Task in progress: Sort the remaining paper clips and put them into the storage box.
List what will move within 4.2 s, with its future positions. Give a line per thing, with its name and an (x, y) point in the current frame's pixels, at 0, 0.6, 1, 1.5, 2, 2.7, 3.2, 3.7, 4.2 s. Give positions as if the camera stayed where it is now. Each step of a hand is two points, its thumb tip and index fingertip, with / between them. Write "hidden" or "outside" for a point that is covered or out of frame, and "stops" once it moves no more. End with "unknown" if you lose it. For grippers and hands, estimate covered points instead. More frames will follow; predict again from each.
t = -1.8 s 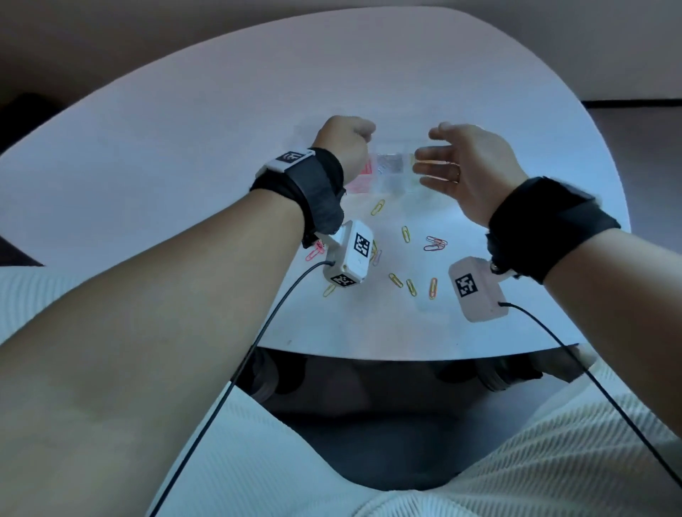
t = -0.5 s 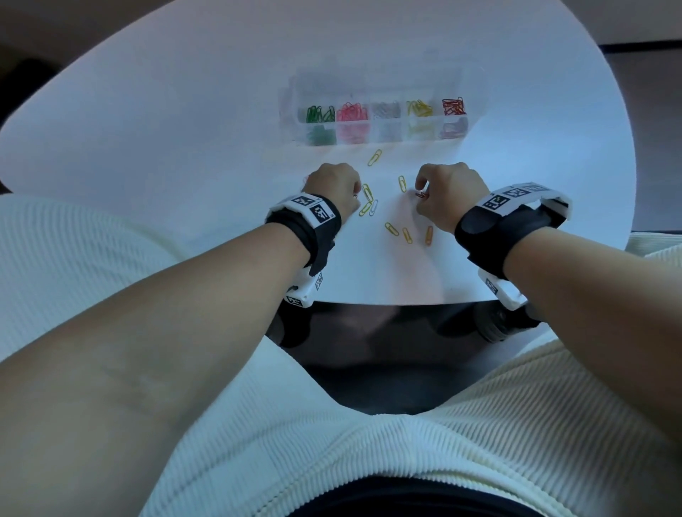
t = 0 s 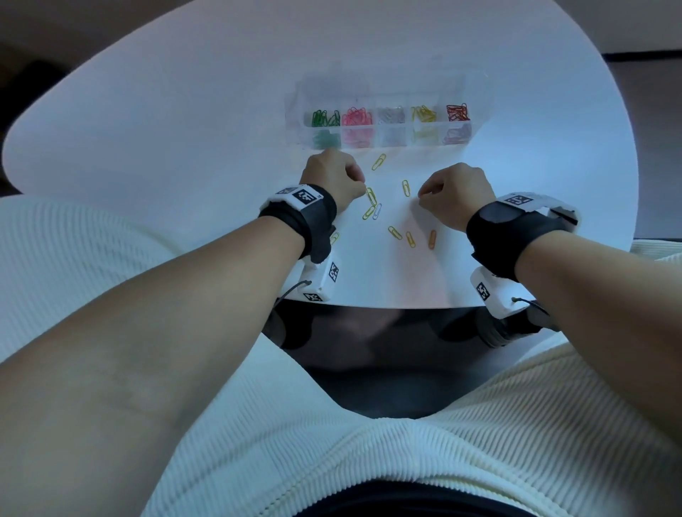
red paper clip: (420, 196) (397, 173) (395, 148) hidden hidden hidden hidden hidden hidden
red paper clip: hidden (352, 182) (370, 151) (462, 93) hidden hidden hidden hidden hidden
left hand: (358, 186)/(363, 183) (350, 173)/(351, 170) (361, 143)/(364, 138) (454, 86)/(466, 82) (447, 127)/(467, 122) (398, 237)/(405, 228) (386, 243)/(391, 232) (372, 206)/(380, 210) (378, 189)/(371, 185)
right hand: (426, 195)/(420, 197) (405, 167)/(392, 165) (403, 147)/(390, 142) (494, 94)/(484, 79) (494, 147)/(471, 148) (432, 240)/(434, 223) (410, 230)/(398, 228) (416, 219)/(408, 222) (410, 183)/(409, 173)

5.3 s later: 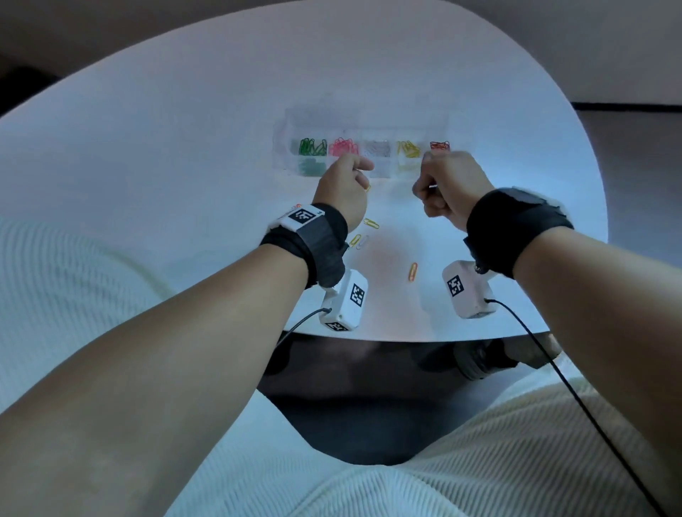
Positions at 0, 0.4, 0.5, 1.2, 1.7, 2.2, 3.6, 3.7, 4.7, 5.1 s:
left hand: (343, 188)/(369, 170) (366, 138)/(373, 144) (366, 121)/(378, 130) (414, 108)/(428, 110) (322, 231)/(330, 229) (311, 262)/(315, 262) (329, 237)/(335, 238) (327, 238)/(336, 241) (290, 199)/(299, 212) (286, 206)/(306, 202)
right hand: (428, 191)/(436, 181) (422, 130)/(423, 123) (410, 104)/(408, 108) (471, 113)/(462, 120) (364, 234)/(365, 232) (356, 240)/(351, 241) (369, 219)/(375, 224) (362, 213)/(367, 225) (391, 209)/(393, 212) (354, 177)/(370, 193)

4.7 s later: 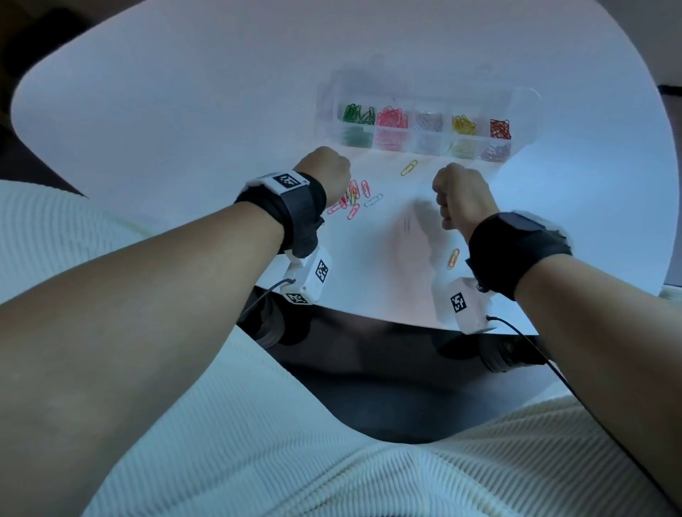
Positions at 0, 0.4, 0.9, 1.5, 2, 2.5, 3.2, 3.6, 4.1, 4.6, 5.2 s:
yellow paper clip: (409, 167) (409, 167) (415, 180) (435, 192) (453, 204) (481, 164) hidden hidden hidden hidden hidden
left hand: (334, 169)/(342, 184) (329, 176)/(349, 174) (346, 197)/(354, 191) (354, 198)/(355, 188) (381, 146)/(375, 165) (417, 123)/(407, 145) (447, 120)/(481, 116) (459, 90)/(481, 88) (493, 44)/(462, 90) (364, 118)/(379, 116) (333, 186)/(343, 163)
right hand: (440, 189)/(443, 192) (405, 151)/(422, 170) (419, 181)/(422, 182) (420, 214)/(439, 218) (460, 200)/(462, 210) (478, 155)/(493, 156) (513, 49)/(505, 72) (549, 44)/(521, 79) (575, 47)/(542, 66) (454, 108)/(439, 111) (365, 192)/(361, 195)

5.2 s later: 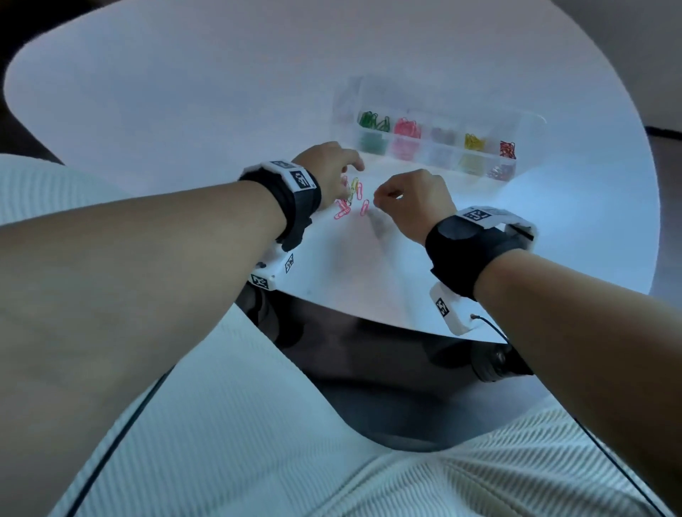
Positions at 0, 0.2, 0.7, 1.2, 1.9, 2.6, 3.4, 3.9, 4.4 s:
yellow paper clip: (460, 267) (460, 267) (460, 267) (460, 267) (460, 267) (460, 267) (444, 250) (445, 240) (445, 230)
left hand: (348, 189)/(359, 168) (345, 191)/(350, 181) (340, 193)/(341, 183) (370, 203)/(373, 190) (344, 170)/(355, 171) (349, 182)/(368, 182) (358, 190)/(355, 203) unknown
right hand: (380, 197)/(376, 200) (369, 174)/(362, 173) (367, 198)/(363, 206) (404, 202)/(383, 192) (400, 204)/(384, 200) (502, 203)/(493, 210) (438, 236)/(442, 240) (434, 258)/(439, 252) (443, 236)/(446, 230)

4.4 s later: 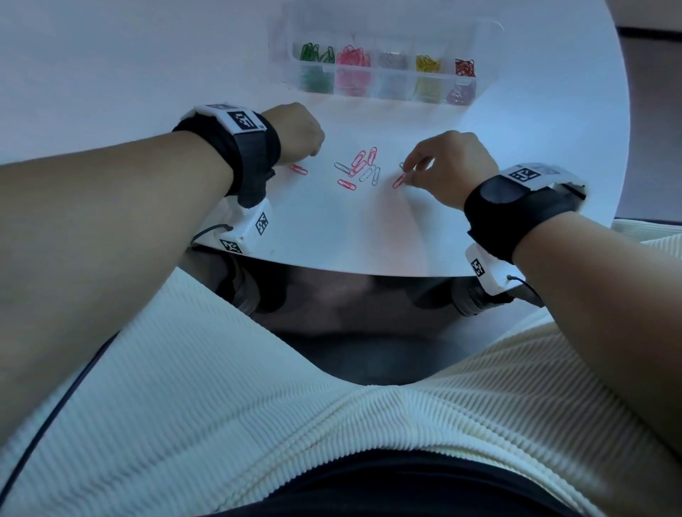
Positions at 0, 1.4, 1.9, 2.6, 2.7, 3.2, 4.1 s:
pink paper clip: (400, 180) (390, 173) stops
left hand: (305, 140)/(314, 153) (301, 92)/(326, 129) (314, 121)/(314, 141) (276, 107)/(305, 121) (301, 109)/(329, 121) (413, 56)/(417, 63) (345, 147)/(350, 137)
right hand: (403, 174)/(406, 167) (475, 84)/(404, 128) (403, 159)/(408, 160) (442, 167)/(440, 167) (448, 147)/(445, 141) (465, 35)/(440, 19) (389, 172)/(391, 154)

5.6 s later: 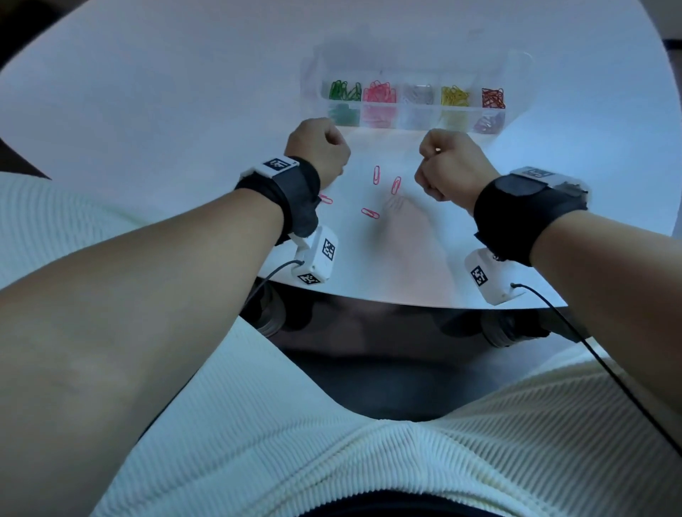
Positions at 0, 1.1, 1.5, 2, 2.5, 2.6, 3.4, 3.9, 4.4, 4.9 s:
left hand: (340, 150)/(348, 152) (360, 157)/(364, 167) (343, 94)/(341, 81) (362, 58)/(372, 57) (398, 45)/(406, 60) (386, 48)/(402, 58) (326, 198)/(336, 196) (336, 186)/(337, 193) (303, 151)/(301, 162) (317, 187)/(317, 185)
right hand: (442, 178)/(435, 161) (422, 138)/(438, 159) (424, 84)/(419, 74) (378, 51)/(388, 45) (417, 74)/(407, 50) (420, 92)/(405, 79) (365, 210)/(368, 202) (376, 208)/(376, 207) (368, 195)/(373, 197) (379, 187)/(379, 192)

